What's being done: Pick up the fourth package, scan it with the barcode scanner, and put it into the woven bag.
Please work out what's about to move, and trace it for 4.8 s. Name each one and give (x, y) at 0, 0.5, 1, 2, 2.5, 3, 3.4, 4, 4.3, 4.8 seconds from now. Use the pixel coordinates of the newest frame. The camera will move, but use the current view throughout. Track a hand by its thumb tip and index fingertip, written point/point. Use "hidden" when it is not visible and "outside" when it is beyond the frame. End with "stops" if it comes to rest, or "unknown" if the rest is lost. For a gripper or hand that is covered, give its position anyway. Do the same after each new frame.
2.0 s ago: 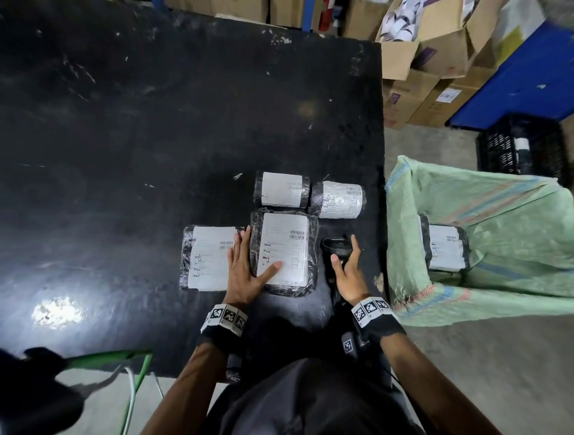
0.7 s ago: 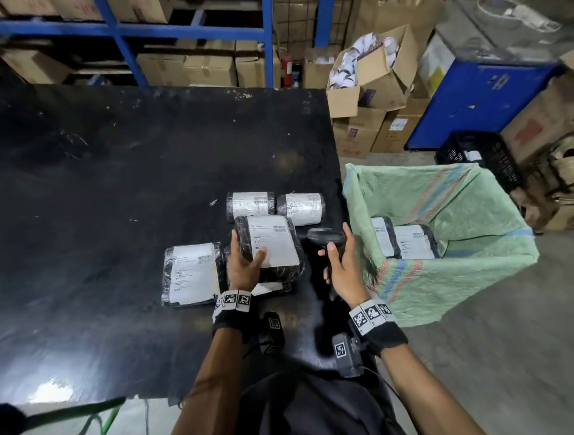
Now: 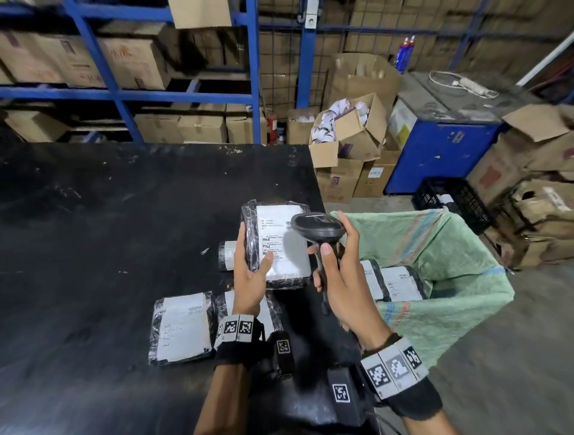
flat black-wrapped package with white label: (277, 244) (281, 242) (283, 242) (239, 278) (266, 296) (333, 268) (388, 234) (411, 266) (407, 267) (403, 274)
black handheld barcode scanner: (320, 242) (314, 242) (317, 243) (308, 313) (307, 322) stops
left hand: (274, 251)/(245, 224) (276, 250)/(248, 224) (279, 248)/(251, 222) (230, 290)/(204, 264) (256, 305)/(232, 276) (323, 276)/(302, 247) (377, 237)/(359, 214) (371, 257)/(347, 241) (366, 265)/(346, 241) (363, 265)/(346, 242)
right hand: (326, 244)/(338, 212) (319, 245)/(328, 212) (321, 247)/(334, 211) (308, 313)/(317, 292) (318, 307)/(323, 287) (349, 270)/(355, 245) (405, 236)/(409, 212) (417, 255)/(417, 244) (414, 262)/(416, 246) (411, 276)/(418, 262)

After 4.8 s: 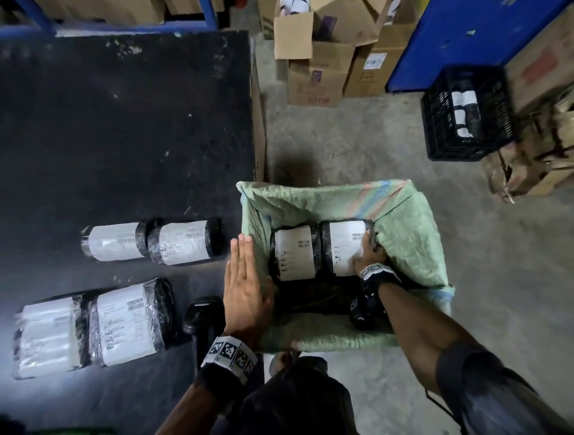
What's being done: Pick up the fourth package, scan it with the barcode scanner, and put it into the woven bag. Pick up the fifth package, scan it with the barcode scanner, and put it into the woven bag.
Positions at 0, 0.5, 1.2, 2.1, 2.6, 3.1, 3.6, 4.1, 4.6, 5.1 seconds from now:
flat black-wrapped package with white label: (51, 336) (51, 336) (51, 336) (57, 335) (47, 338) (31, 348) (18, 348) outside (62, 283) (69, 282)
black handheld barcode scanner: (203, 325) (203, 325) (203, 325) (206, 325) (201, 328) (197, 330) (184, 331) (59, 363) outside outside
left hand: (261, 278)/(246, 240) (249, 279)/(241, 251) (40, 354)/(25, 337) (51, 349)/(8, 326) (49, 356)/(13, 328) (46, 366)/outside (15, 358)/outside outside (51, 297)/outside (61, 299)/(8, 261)
right hand: (355, 254)/(371, 233) (338, 226)/(342, 218) (154, 352)/(172, 306) (189, 342)/(206, 307) (184, 342)/(202, 308) (181, 341)/(198, 308) (170, 340)/(181, 308) (51, 372)/(38, 339) outside outside

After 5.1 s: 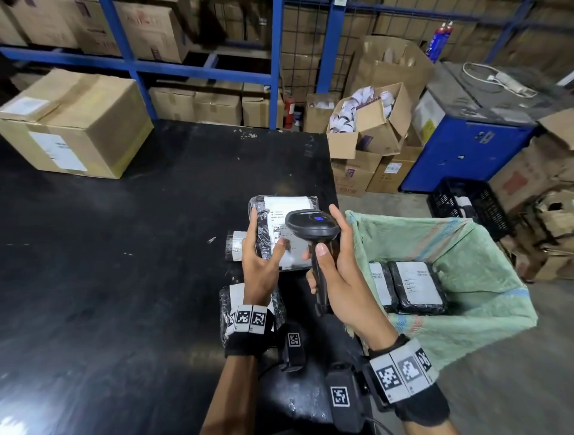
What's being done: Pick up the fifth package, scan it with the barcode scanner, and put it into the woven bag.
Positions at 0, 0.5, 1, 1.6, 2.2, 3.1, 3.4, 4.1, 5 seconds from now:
flat black-wrapped package with white label: (284, 232) (288, 238) (259, 254) (236, 284) (280, 275) (406, 242) (412, 254) (383, 273) (373, 278)
black handheld barcode scanner: (316, 240) (322, 244) (320, 280) (312, 323) stops
left hand: (284, 239)/(257, 211) (286, 243)/(260, 214) (257, 259)/(229, 233) (233, 289)/(204, 265) (277, 280)/(248, 252) (397, 249)/(374, 219) (394, 250)/(382, 231) (373, 283)/(359, 256) (372, 285)/(359, 255)
right hand: (320, 243)/(333, 204) (327, 247)/(342, 208) (326, 281)/(336, 248) (312, 322)/(321, 299) (329, 301)/(334, 278) (424, 246)/(423, 224) (425, 253)/(423, 234) (397, 266)/(390, 253) (384, 277)/(384, 272)

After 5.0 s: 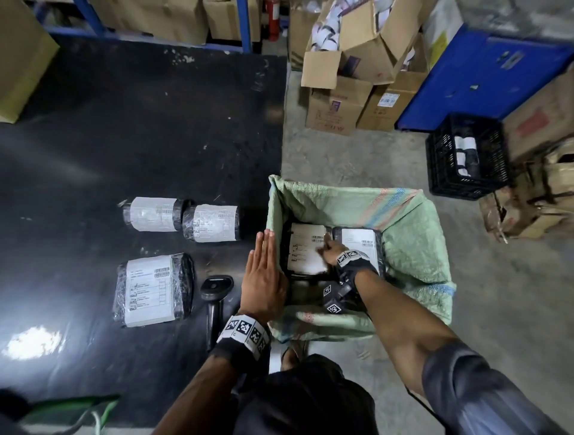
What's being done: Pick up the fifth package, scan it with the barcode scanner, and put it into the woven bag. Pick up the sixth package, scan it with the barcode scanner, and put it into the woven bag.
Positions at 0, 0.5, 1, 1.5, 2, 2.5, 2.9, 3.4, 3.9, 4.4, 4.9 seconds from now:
flat black-wrapped package with white label: (153, 290) (153, 290) (153, 290) (153, 290) (150, 290) (153, 288) (152, 293) (137, 269) (133, 243) (122, 244) (124, 249)
black handheld barcode scanner: (215, 299) (215, 299) (215, 299) (215, 298) (218, 298) (219, 295) (217, 301) (179, 285) (143, 256) (129, 255) (157, 262)
left hand: (277, 272)/(268, 236) (218, 261)/(213, 242) (129, 294)/(105, 273) (135, 301)/(114, 274) (143, 300)/(118, 271) (148, 293)/(117, 260) (151, 297)/(124, 266) (133, 276)/(111, 240) (125, 255)/(95, 222) (117, 255)/(86, 220) (118, 259)/(89, 223)
right hand: (317, 250)/(323, 241) (276, 229)/(278, 217) (196, 302)/(215, 270) (195, 313)/(222, 278) (200, 310)/(217, 278) (204, 313)/(221, 283) (198, 310)/(216, 284) (155, 300)/(168, 267) (117, 277)/(120, 237) (95, 277)/(94, 237) (127, 285)/(128, 249)

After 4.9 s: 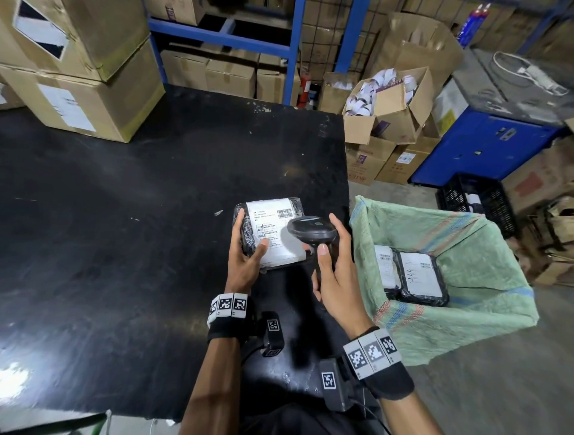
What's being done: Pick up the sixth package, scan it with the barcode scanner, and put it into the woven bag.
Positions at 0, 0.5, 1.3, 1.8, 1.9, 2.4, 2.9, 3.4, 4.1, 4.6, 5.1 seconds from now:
flat black-wrapped package with white label: (273, 233) (256, 251) (277, 266) (363, 246) (383, 243) (438, 248) (431, 265) (421, 271) (427, 272) stops
black handheld barcode scanner: (314, 240) (322, 297) (309, 302) (309, 302) (309, 302) (309, 302) (309, 302) (309, 302) (309, 302) (309, 302) (310, 294)
left hand: (270, 241)/(245, 211) (255, 259)/(230, 232) (272, 276)/(249, 246) (357, 254)/(337, 221) (376, 250)/(356, 216) (421, 237)/(405, 213) (381, 265)/(370, 232) (376, 266)/(369, 234) (348, 256)/(344, 242) (249, 235)/(235, 219) (249, 211)/(233, 203)
right hand: (322, 244)/(331, 215) (327, 298)/(332, 276) (331, 283)/(333, 265) (394, 248)/(399, 225) (413, 245)/(419, 222) (465, 248)/(467, 227) (449, 258)/(449, 241) (436, 276)/(443, 253) (406, 232)/(395, 221) (318, 278)/(324, 259) (313, 287)/(320, 272)

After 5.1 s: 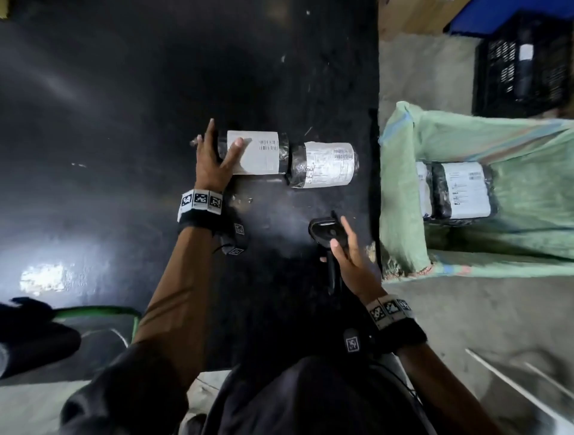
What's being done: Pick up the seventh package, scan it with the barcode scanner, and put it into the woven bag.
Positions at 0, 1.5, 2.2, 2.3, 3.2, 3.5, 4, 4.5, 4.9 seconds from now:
small cylindrical black-wrapped package with white label: (253, 152) (299, 188) (319, 212) (317, 209) (271, 232) (288, 246) (385, 244) (469, 198) (452, 155)
black handheld barcode scanner: (328, 242) (359, 236) (371, 270) (371, 273) (324, 259) (321, 256) (323, 266) stops
left hand: (239, 142)/(213, 126) (288, 192)/(268, 168) (311, 220)/(286, 189) (307, 217)/(283, 188) (254, 232)/(236, 214) (274, 249)/(254, 227) (371, 240)/(362, 216) (465, 189)/(453, 165) (439, 206)/(416, 169)
right hand: (336, 246)/(342, 222) (384, 270)/(399, 216) (401, 314)/(415, 265) (403, 320)/(417, 269) (334, 268)/(338, 245) (330, 266)/(335, 240) (443, 256)/(451, 215) (517, 201)/(517, 174) (492, 148)/(484, 136)

